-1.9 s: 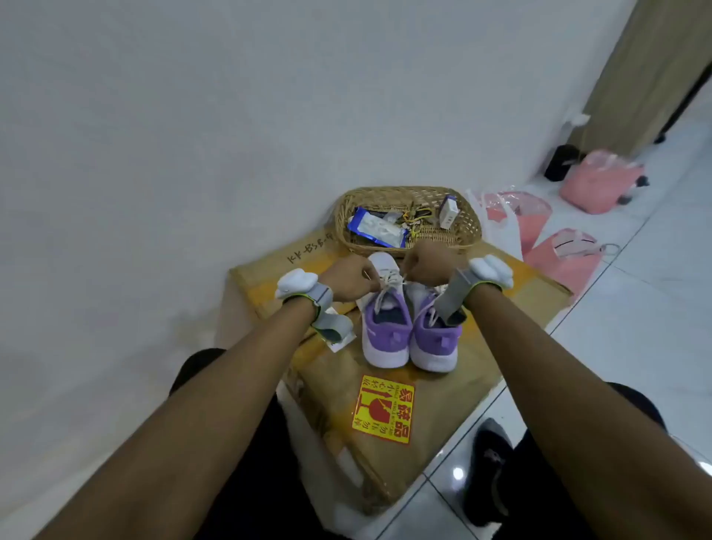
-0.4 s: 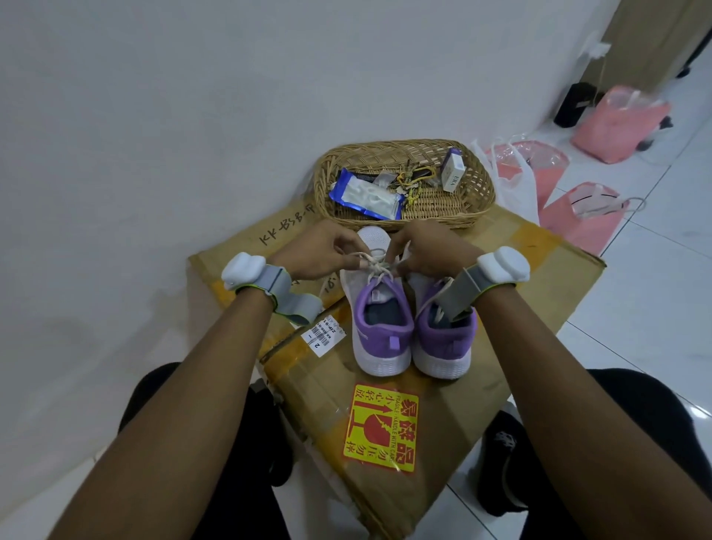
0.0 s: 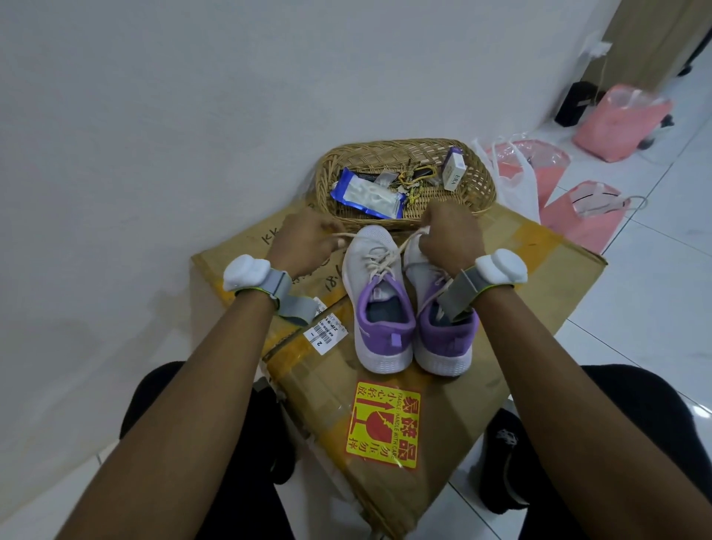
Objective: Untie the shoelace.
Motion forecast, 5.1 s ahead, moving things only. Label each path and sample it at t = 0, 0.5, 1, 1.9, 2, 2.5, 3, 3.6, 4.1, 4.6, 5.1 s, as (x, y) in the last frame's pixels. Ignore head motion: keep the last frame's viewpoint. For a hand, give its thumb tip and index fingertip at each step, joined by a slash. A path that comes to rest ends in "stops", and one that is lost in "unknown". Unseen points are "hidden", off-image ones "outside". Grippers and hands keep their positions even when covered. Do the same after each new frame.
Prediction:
cream shoelace: (380, 258) (381, 268) (379, 249) (371, 272) (379, 274) (382, 271) (380, 262) stops
left hand: (345, 242)/(344, 234) (380, 271)/(376, 274) (355, 254)/(334, 268) (366, 309)/(358, 281) (376, 310)/(367, 279) (360, 301)/(373, 274) (368, 292)/(379, 256) (363, 252)/(363, 259) (328, 246)/(323, 257) (358, 261)/(358, 266) (372, 265)/(377, 263)
right hand: (431, 232)/(429, 225) (386, 281)/(391, 277) (415, 234)/(439, 249) (379, 295)/(380, 272) (388, 293)/(386, 270) (407, 286)/(400, 271) (402, 292)/(414, 266) (400, 246)/(413, 257) (435, 231)/(443, 233) (404, 260)/(409, 260) (394, 264)/(401, 241)

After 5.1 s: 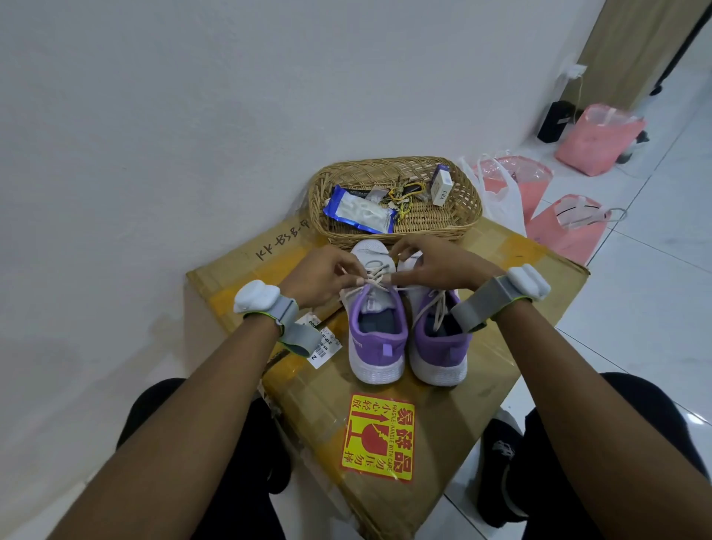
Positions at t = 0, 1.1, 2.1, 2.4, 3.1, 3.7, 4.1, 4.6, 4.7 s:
left hand: (364, 279)/(369, 277) (355, 296)/(344, 280) (363, 279)/(369, 270) (326, 265)/(328, 267) (366, 295)/(359, 274) (357, 289)/(363, 270) (346, 293)/(349, 282) (340, 260)/(339, 271) (357, 264)/(352, 274)
right hand: (385, 277)/(391, 255) (410, 291)/(413, 276) (394, 276)/(385, 269) (448, 254)/(443, 252) (463, 246)/(462, 244) (398, 289)/(388, 261) (406, 292)/(402, 280) (412, 246)/(417, 257) (399, 257)/(407, 270)

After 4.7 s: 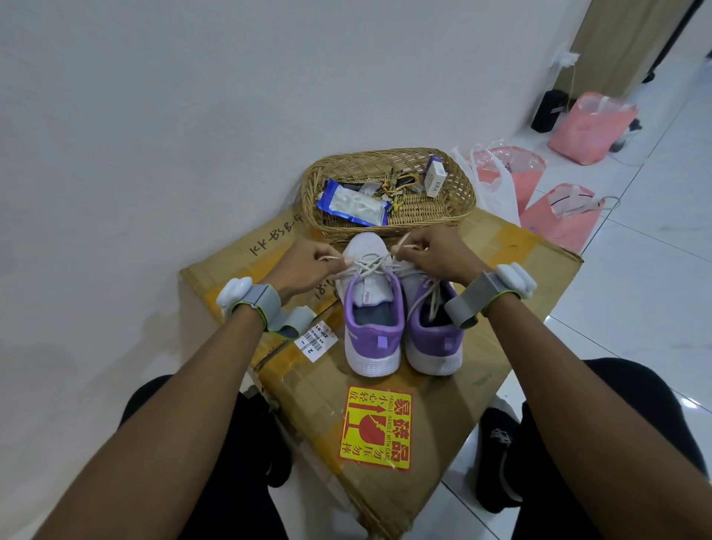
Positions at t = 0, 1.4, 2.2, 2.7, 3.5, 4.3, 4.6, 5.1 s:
left hand: (352, 256)/(347, 267) (294, 264)/(281, 263) (369, 271)/(363, 248) (348, 280)/(367, 252) (361, 257)/(357, 264) (354, 261)/(361, 253) (303, 260)/(299, 259) (344, 259)/(346, 265)
right hand: (394, 248)/(402, 261) (459, 243)/(457, 237) (383, 276)/(380, 255) (388, 278)/(375, 257) (381, 264)/(392, 262) (384, 260)/(379, 253) (459, 239)/(452, 239) (415, 249)/(407, 247)

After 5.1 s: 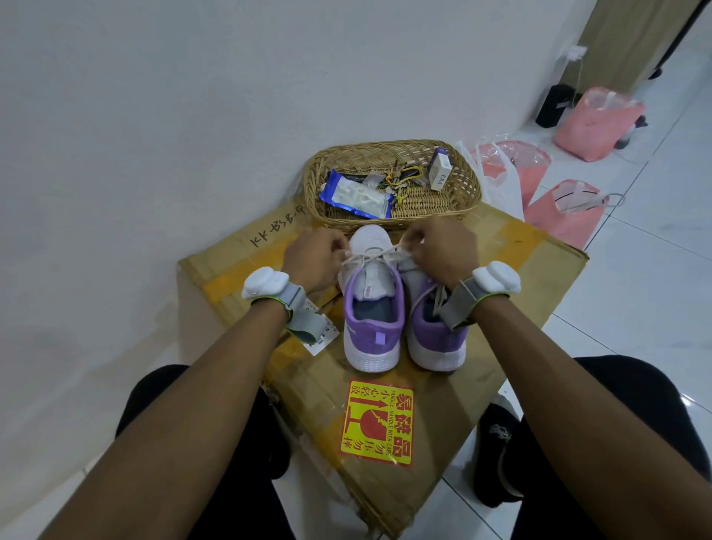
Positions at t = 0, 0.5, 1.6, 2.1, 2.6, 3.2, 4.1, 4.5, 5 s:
cream shoelace: (373, 255) (374, 255) (388, 243) (365, 235) (384, 227) (409, 231) (415, 229) (404, 238) (406, 235)
left hand: (346, 252)/(348, 257) (359, 254)/(362, 258) (357, 267)/(352, 265) (362, 267)/(354, 266) (367, 263)/(357, 264) (364, 263)/(358, 261) stops
right hand: (419, 243)/(411, 241) (394, 257)/(390, 256) (420, 244)/(414, 233) (366, 234)/(362, 231) (391, 212)/(385, 209) (433, 222)/(433, 218) (435, 225)/(433, 218) (417, 237)/(413, 236) (424, 232)/(420, 230)

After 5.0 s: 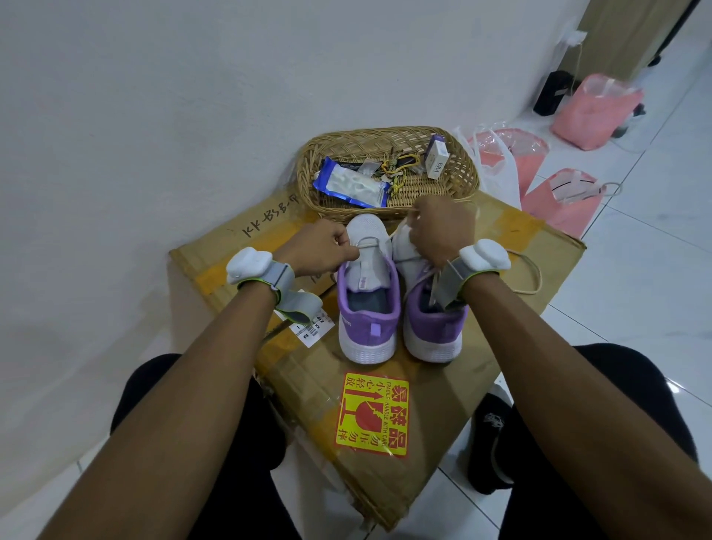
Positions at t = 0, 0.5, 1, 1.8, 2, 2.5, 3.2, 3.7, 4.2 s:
cream shoelace: (403, 225) (405, 225) (403, 230) (397, 231) (396, 232) (380, 211) (387, 220) (379, 215) (368, 154)
left hand: (357, 251)/(346, 256) (356, 250)/(347, 255) (353, 249)/(344, 257) (354, 250)/(344, 256) (354, 250)/(345, 255) (359, 217)/(357, 208) (355, 211)/(356, 193) (358, 208)/(359, 201) (294, 131)/(298, 132)
right hand: (421, 221)/(417, 220) (428, 213)/(429, 213) (436, 218)/(432, 213) (387, 239)/(383, 228) (399, 230)/(396, 229) (380, 214)/(382, 213) (380, 204)/(381, 179) (375, 209)/(377, 184) (393, 143)/(397, 188)

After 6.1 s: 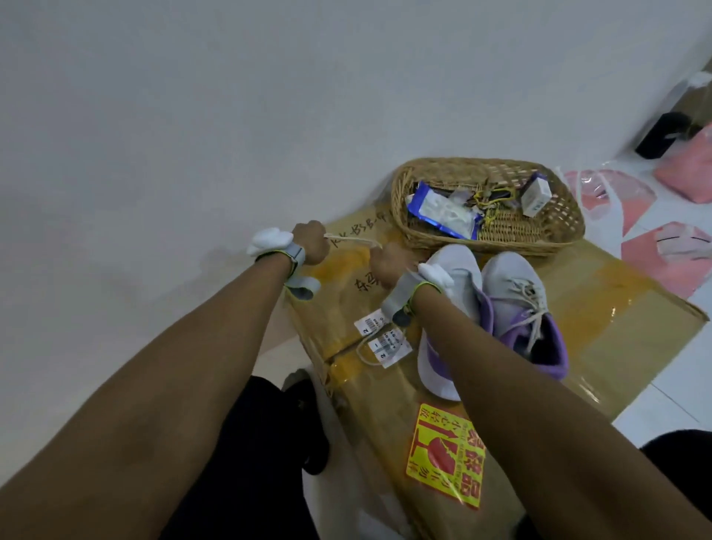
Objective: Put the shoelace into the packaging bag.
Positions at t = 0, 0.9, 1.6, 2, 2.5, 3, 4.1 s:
cream shoelace: (358, 242) (328, 252) stops
purple and white sneaker: (525, 315) (525, 315) (525, 315) (525, 315) (525, 315) (525, 315) (523, 338)
left hand: (323, 238)/(319, 247) (484, 257)/(491, 263) (522, 320)/(512, 317) (511, 318)/(505, 314) (514, 314)/(510, 310) (445, 243)/(442, 252) (516, 329)/(509, 307)
right hand: (382, 247)/(386, 256) (530, 253)/(528, 269) (526, 302)/(530, 300) (526, 294)/(540, 310) (511, 294)/(520, 297) (623, 256)/(626, 245) (530, 326)/(527, 309)

